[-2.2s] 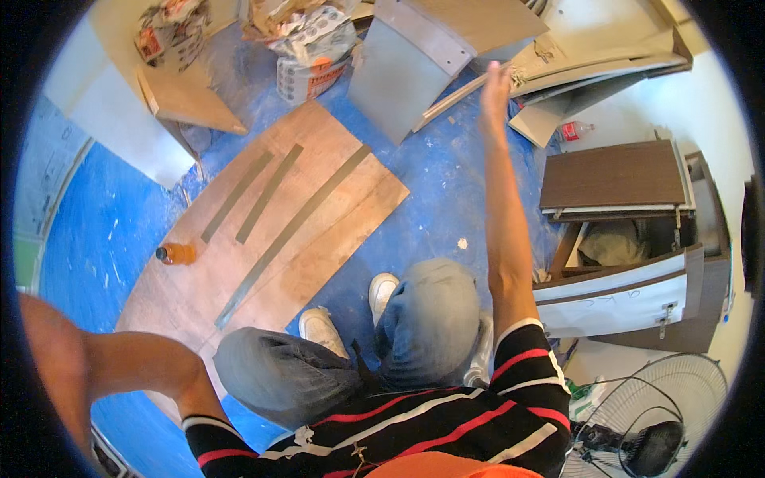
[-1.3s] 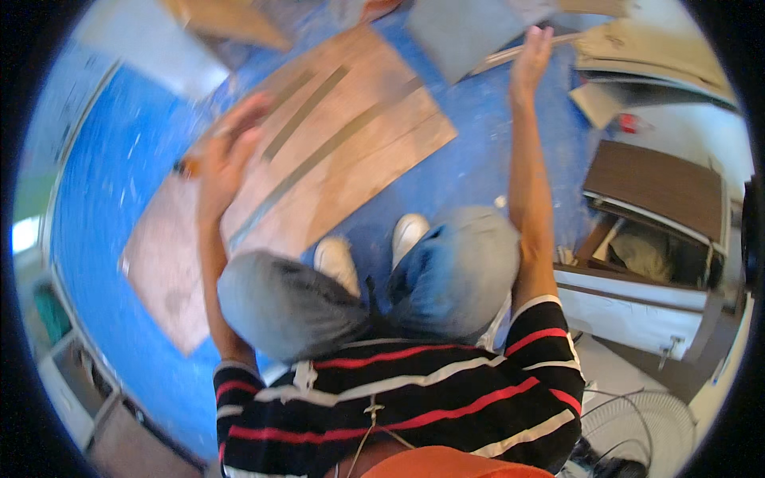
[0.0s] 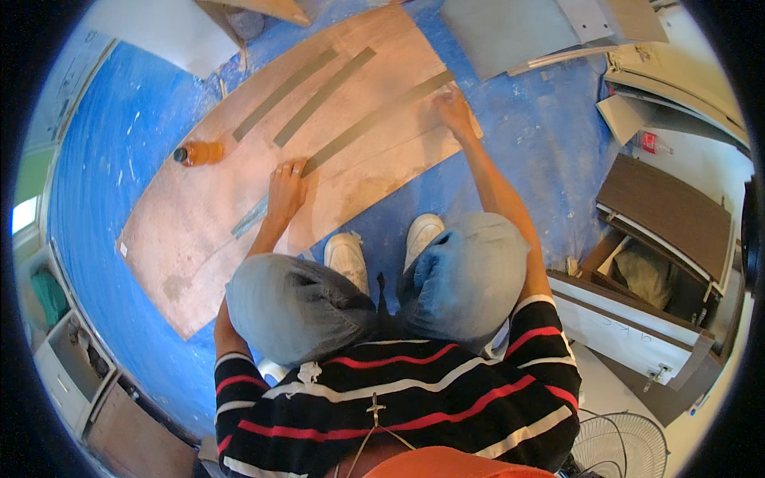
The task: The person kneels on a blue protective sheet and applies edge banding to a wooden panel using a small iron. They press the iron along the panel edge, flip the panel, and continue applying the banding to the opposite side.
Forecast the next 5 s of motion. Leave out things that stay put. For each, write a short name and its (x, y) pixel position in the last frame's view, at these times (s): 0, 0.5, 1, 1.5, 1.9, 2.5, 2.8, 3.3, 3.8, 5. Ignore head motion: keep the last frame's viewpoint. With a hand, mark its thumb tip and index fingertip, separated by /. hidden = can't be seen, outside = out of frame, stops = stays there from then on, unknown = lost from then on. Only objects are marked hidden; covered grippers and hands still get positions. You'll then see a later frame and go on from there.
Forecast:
long brown edge banding strip: (338, 142) (353, 135) (384, 99) (345, 45) outside outside outside (639, 75) (642, 50) (642, 44)
left hand: (302, 181)/(304, 158) (312, 185)/(309, 160) (313, 196)/(315, 175) (278, 179)/(288, 167) (241, 153)/(256, 135) (256, 125)/(278, 106) (334, 118)/(358, 83) (603, 99)/(608, 81) (636, 68)/(633, 57) (641, 61)/(635, 54)
right hand: (432, 98)/(449, 82) (448, 78)/(454, 72) (459, 3)/outside outside unknown

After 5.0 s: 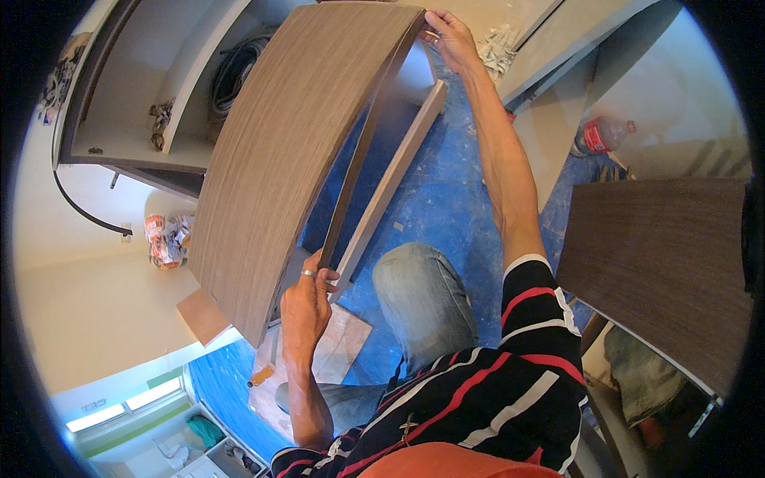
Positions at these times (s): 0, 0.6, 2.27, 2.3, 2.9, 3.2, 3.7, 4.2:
long brown edge banding strip: (361, 149) (359, 149) (356, 158) (355, 159) (348, 179) (345, 182) (356, 178) (360, 178)
left hand: (321, 271)/(323, 253) (320, 271)/(323, 252) (312, 258)/(309, 240) (312, 258)/(309, 241) (294, 298)/(294, 288) (293, 308)/(293, 302) (284, 331)/(285, 327) (285, 329)/(285, 325)
right hand: (430, 14)/(422, 11) (428, 13)/(420, 11) (392, 37)/(410, 39) (391, 41)/(408, 42) (387, 56)/(406, 53) (376, 77)/(399, 69) (367, 95)/(389, 87) (324, 183)/(346, 170)

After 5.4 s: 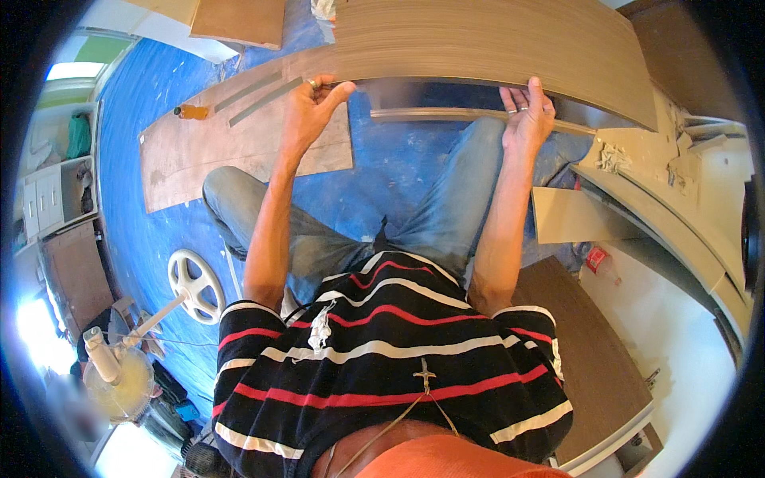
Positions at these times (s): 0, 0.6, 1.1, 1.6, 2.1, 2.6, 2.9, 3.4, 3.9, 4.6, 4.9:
long brown edge banding strip: (484, 81) (485, 81) (491, 88) (490, 101) (520, 95) (520, 95) (520, 95) (520, 95) hidden hidden hidden
left hand: (348, 85)/(343, 84) (339, 64)/(349, 76) (331, 70)/(344, 78) (333, 75)/(339, 88) (406, 85)/(419, 43) (392, 88)/(418, 45) (389, 88)/(412, 47) (404, 89)/(422, 44) (378, 96)/(411, 53) (294, 190)/(328, 146) (366, 145)/(392, 112)
right hand: (532, 81)/(537, 91) (384, 75)/(387, 80) (366, 92)/(371, 87) (369, 96)/(373, 89) (517, 92)/(535, 94) (673, 123)/(680, 129) (679, 118)/(685, 125) (613, 105)/(640, 96) (532, 181)/(560, 171) (545, 271)/(560, 276) (527, 293)/(522, 297)

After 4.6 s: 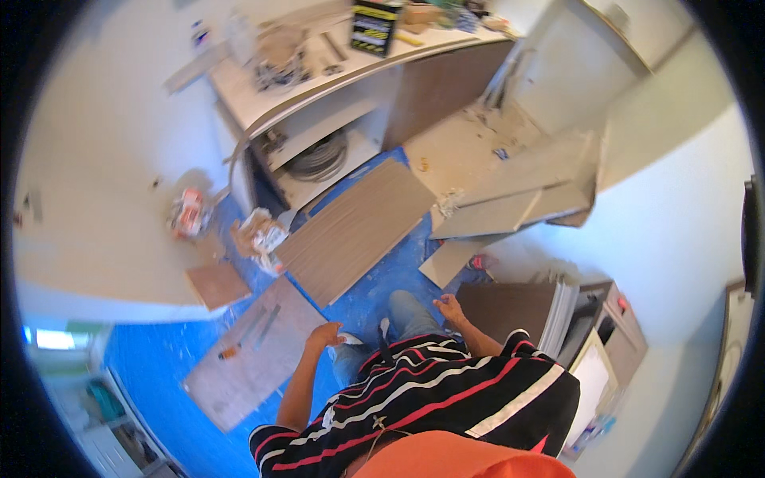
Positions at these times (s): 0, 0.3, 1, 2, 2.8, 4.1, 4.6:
left hand: (343, 341)/(340, 324) (353, 317)/(349, 303) (414, 251)/(413, 245) (416, 261)/(414, 261) (438, 225)/(437, 225) (436, 241)/(434, 239) (429, 239)/(427, 236)
right hand: (431, 301)/(442, 296) (435, 312)/(440, 315) (478, 257)/(474, 259) (474, 272)/(473, 275) (477, 197)/(473, 200) (487, 236)/(484, 239) (492, 263)/(491, 268)

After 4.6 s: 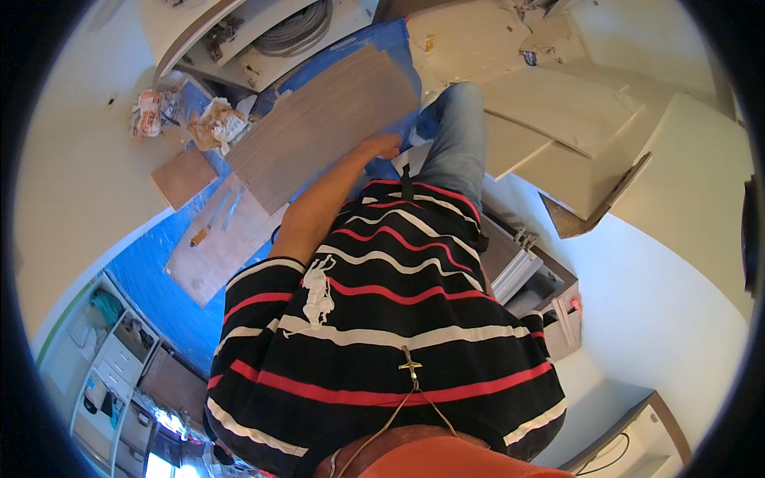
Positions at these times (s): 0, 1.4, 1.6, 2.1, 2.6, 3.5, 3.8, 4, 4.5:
left hand: (394, 155)/(395, 148) (478, 20)/(473, 20) (505, 8)/(502, 8) (592, 25)/(591, 27) outside (554, 12)/(550, 11) (561, 7)/(556, 5) outside outside
right hand: (462, 199)/(458, 203) (559, 60)/(556, 63) (611, 35)/(611, 36) unknown

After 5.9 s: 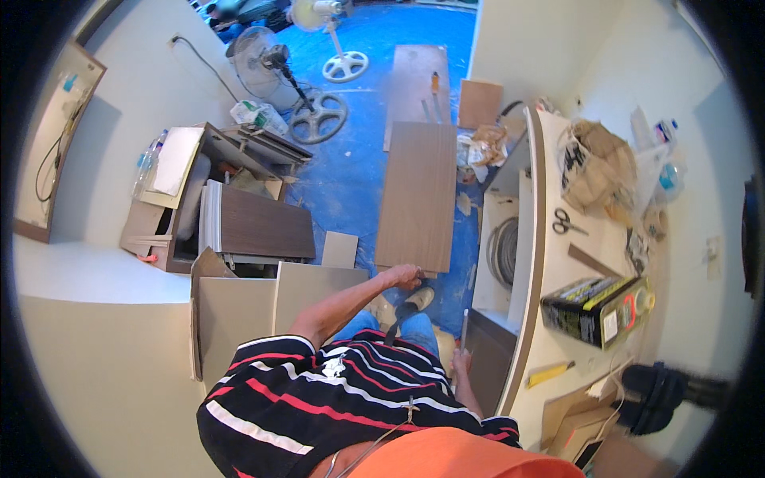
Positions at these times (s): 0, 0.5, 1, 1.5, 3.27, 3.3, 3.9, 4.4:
small wood-grain cabinet: (417, 197) (417, 197) (417, 197) (418, 203) (419, 201) (419, 200) (427, 122) (422, 72)
metal file with pale handle: (464, 337) (474, 302) (475, 293) (469, 233) (465, 209) (466, 206) (477, 100) (467, 49)
left hand: (415, 286)/(419, 281) (419, 270)/(420, 267) (403, 244)/(406, 243) (391, 196)/(383, 195) (393, 185)/(393, 194) (393, 183)/(393, 192) (390, 109)/(397, 121) (387, 58)/(396, 67)
right hand: (456, 347)/(457, 351) (465, 307)/(465, 309) (467, 295)/(464, 301) (464, 226)/(466, 230) (463, 202)/(454, 215) (464, 199)/(456, 212) (472, 93)/(470, 108) (460, 41)/(463, 56)

